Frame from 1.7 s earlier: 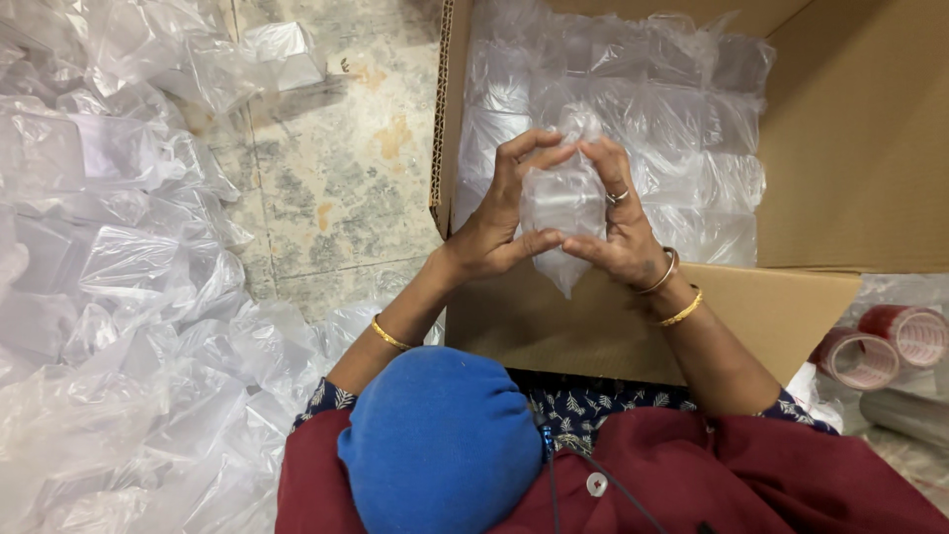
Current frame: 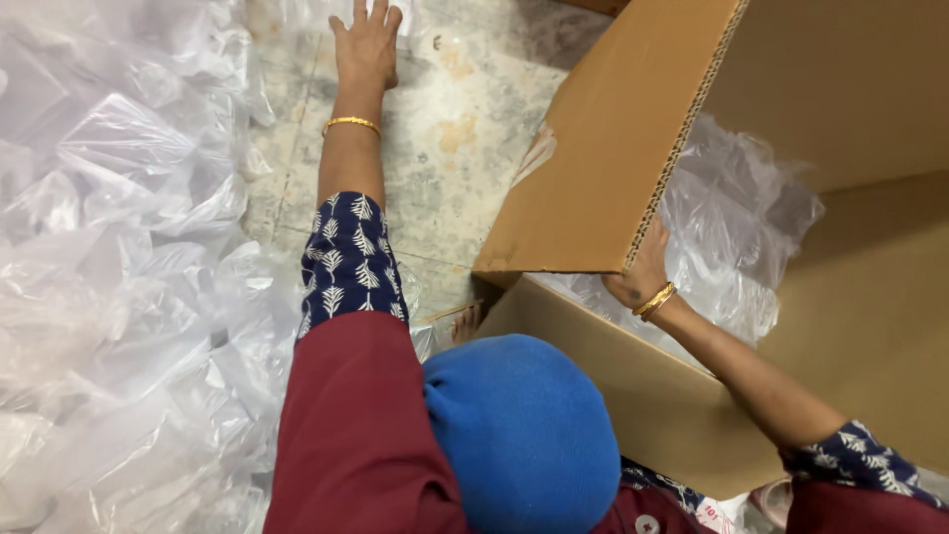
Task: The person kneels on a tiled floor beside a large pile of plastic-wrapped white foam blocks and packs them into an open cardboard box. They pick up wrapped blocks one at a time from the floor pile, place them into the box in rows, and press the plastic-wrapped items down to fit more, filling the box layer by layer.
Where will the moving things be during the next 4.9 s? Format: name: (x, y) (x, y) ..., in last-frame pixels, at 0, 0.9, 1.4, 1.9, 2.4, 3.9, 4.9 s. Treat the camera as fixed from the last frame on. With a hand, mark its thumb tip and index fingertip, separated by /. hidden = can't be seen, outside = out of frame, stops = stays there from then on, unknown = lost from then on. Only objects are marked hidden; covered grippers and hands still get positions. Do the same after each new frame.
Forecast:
plastic-wrapped white block: (371, 18) (419, 109) (419, 109) (385, 129) (946, 265) (687, 138) hidden
plastic-wrapped white block: hidden (323, 35) (351, 65) (346, 34) (346, 34) (346, 34) (356, 29)
left hand: (386, 58)/outside (401, 41)/outside (404, 153)/(362, 125) (356, 74)/(356, 70) unknown
right hand: (597, 253)/(602, 230) (635, 255)/(640, 231) (637, 246)/(646, 218) (658, 222)/(669, 204) outside (740, 101)/(720, 99) (631, 179)/(645, 158)

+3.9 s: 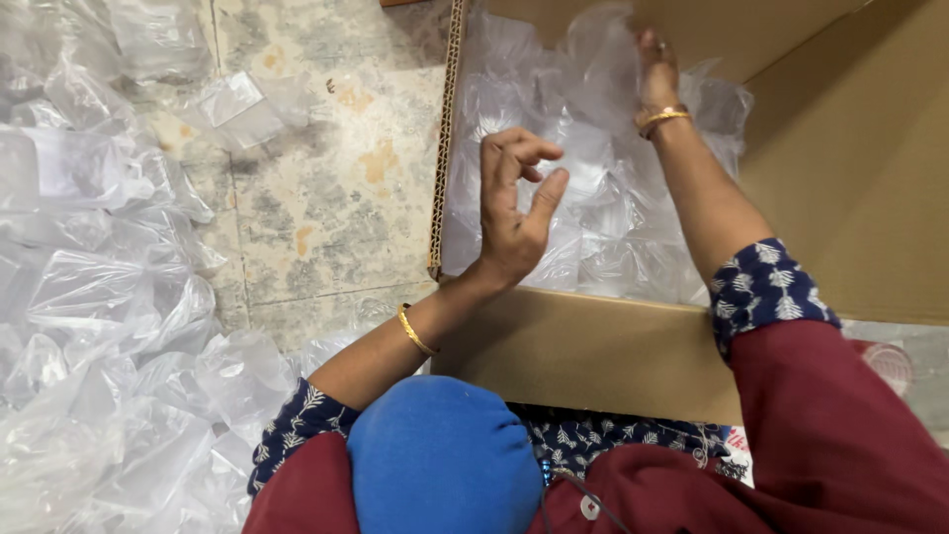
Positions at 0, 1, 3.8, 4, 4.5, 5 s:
plastic-wrapped white block: (159, 39) hidden hidden (309, 118) (600, 133) (669, 216)
left hand: (561, 178)/(555, 159) (264, 107)/(239, 55) unknown
right hand: (635, 15)/(618, 22) (564, 132)/(569, 108) (628, 146)/(644, 113) (610, 134)/(624, 98) (661, 119)/outside (650, 217)/(668, 201)

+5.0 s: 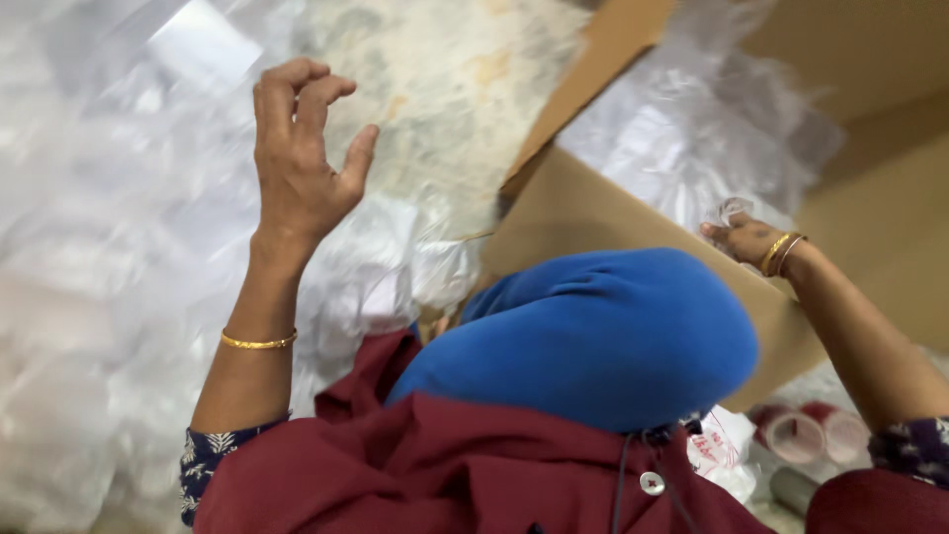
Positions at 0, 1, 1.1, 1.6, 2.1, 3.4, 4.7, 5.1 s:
plastic-wrapped white block: (371, 252) (415, 187) (452, 130) (784, 133) (707, 185) hidden hidden hidden
plastic-wrapped white block: hidden hidden hidden (411, 170) (409, 169) (741, 118) hidden hidden
plastic-wrapped white block: hidden hidden hidden hidden (374, 232) (422, 171) hidden hidden
plastic-wrapped white block: hidden hidden hidden hidden (292, 206) (292, 206) (602, 143) (751, 237)
left hand: (378, 139)/(352, 92) (452, 209)/(456, 144) (465, 171)/(423, 96) (431, 156)/(379, 86) (423, 195)/(383, 142) (448, 219)/(407, 153) (555, 203)/(545, 135) (383, 150)/(345, 88)
right hand: (698, 221)/(716, 218) (696, 194)/(731, 176) (711, 170)/(753, 135) (812, 133)/(841, 103) (679, 170)/(707, 145) (690, 107)/(735, 71) (677, 209)/(754, 86) (764, 232)/(775, 213)

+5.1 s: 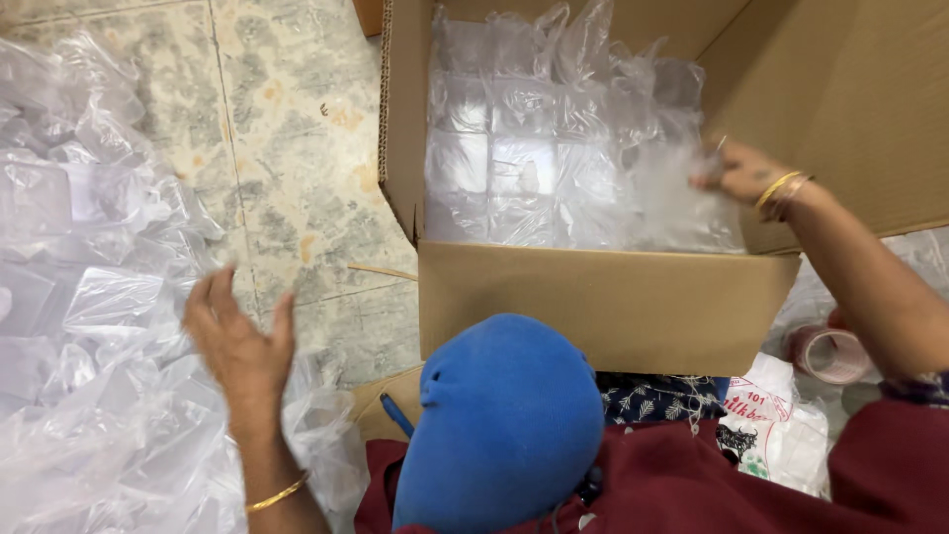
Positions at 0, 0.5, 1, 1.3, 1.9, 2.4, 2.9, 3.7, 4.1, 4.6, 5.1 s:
plastic-wrapped white block: (675, 190) (662, 219) hidden hidden hidden hidden hidden hidden hidden hidden hidden
plastic-wrapped white block: hidden (189, 376) (350, 281) (590, 100) (674, 181) hidden hidden hidden hidden hidden hidden
plastic-wrapped white block: hidden hidden hidden (136, 325) (219, 294) (266, 205) (702, 86) hidden hidden hidden hidden
plastic-wrapped white block: hidden hidden hidden hidden hidden hidden (149, 318) (340, 256) (522, 166) (641, 107) hidden
plastic-wrapped white block: hidden hidden hidden hidden hidden hidden hidden hidden (271, 320) (252, 331) (303, 279)
left hand: (297, 303)/(233, 276) (243, 359)/(169, 345) (412, 312)/(331, 282) (496, 272)/(412, 207) (281, 275)/(192, 253) (324, 237)/(228, 245) (190, 269)/(96, 279) (369, 317)/(286, 300) (394, 268)/(342, 270) (307, 332)/(249, 300) (376, 287)/(269, 291)
right hand: (684, 179)/(687, 154) (637, 236)/(635, 200) (576, 221)/(548, 153) (626, 142)/(630, 69) (656, 185)/(680, 153) (557, 204)/(568, 103) (738, 11)/(749, 1) (521, 232)/(505, 134) unknown

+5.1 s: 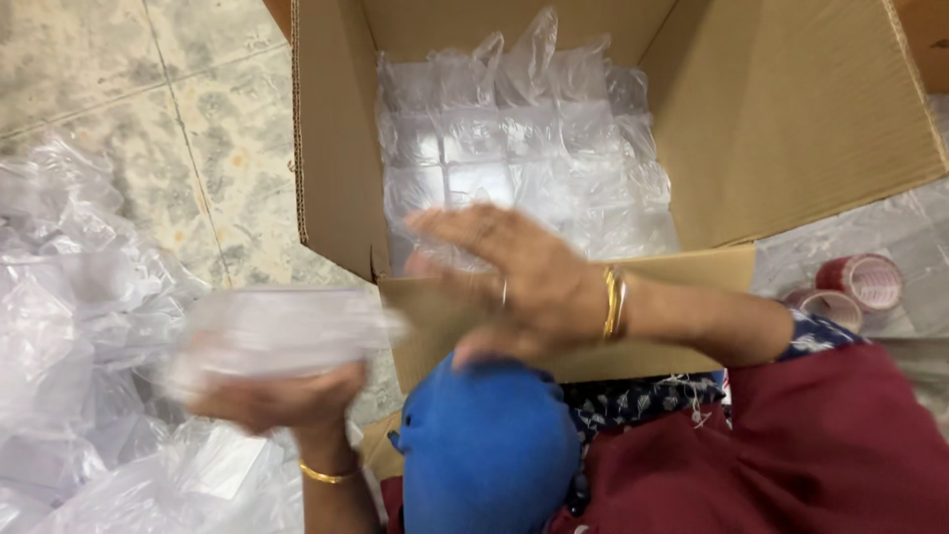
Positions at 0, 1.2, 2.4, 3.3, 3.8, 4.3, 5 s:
plastic-wrapped white block: (282, 338) (643, 200) hidden hidden hidden hidden hidden
plastic-wrapped white block: hidden (224, 405) (672, 116) hidden hidden hidden hidden
plastic-wrapped white block: hidden hidden hidden (156, 390) (611, 136) (616, 130) (602, 139)
left hand: (356, 332)/(248, 356) (333, 387)/(279, 349) (65, 346)/(33, 275) (198, 416)/(1, 473) (491, 218)/(433, 149) (480, 230)/(453, 189) (481, 233)/(457, 194)
right hand: (471, 337)/(443, 245) (627, 224)/(655, 193) (644, 117)/(660, 93) (570, 166)/(579, 98) (657, 86)/(692, 30) (621, 85)/(629, 80) (627, 137)/(618, 112)

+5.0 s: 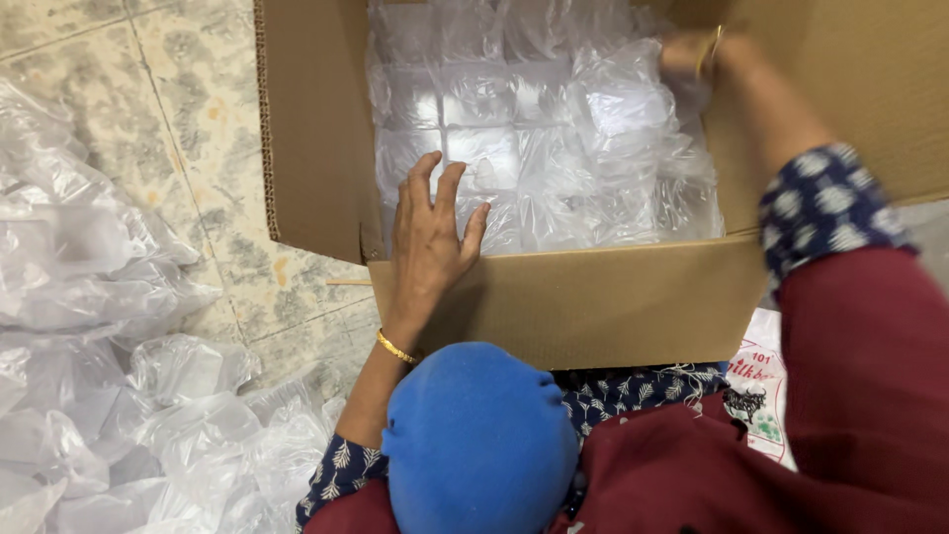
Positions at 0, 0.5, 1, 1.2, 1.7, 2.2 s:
left hand: (484, 207)/(458, 163) (480, 204)/(457, 167) (479, 206)/(458, 171) (479, 206)/(459, 172) (388, 274)/(380, 266) (453, 229)/(440, 215)
right hand: (648, 100)/(639, 69) (608, 167)/(568, 77) (636, 62)/outside (604, 67)/outside (584, 67)/outside (592, 69)/outside

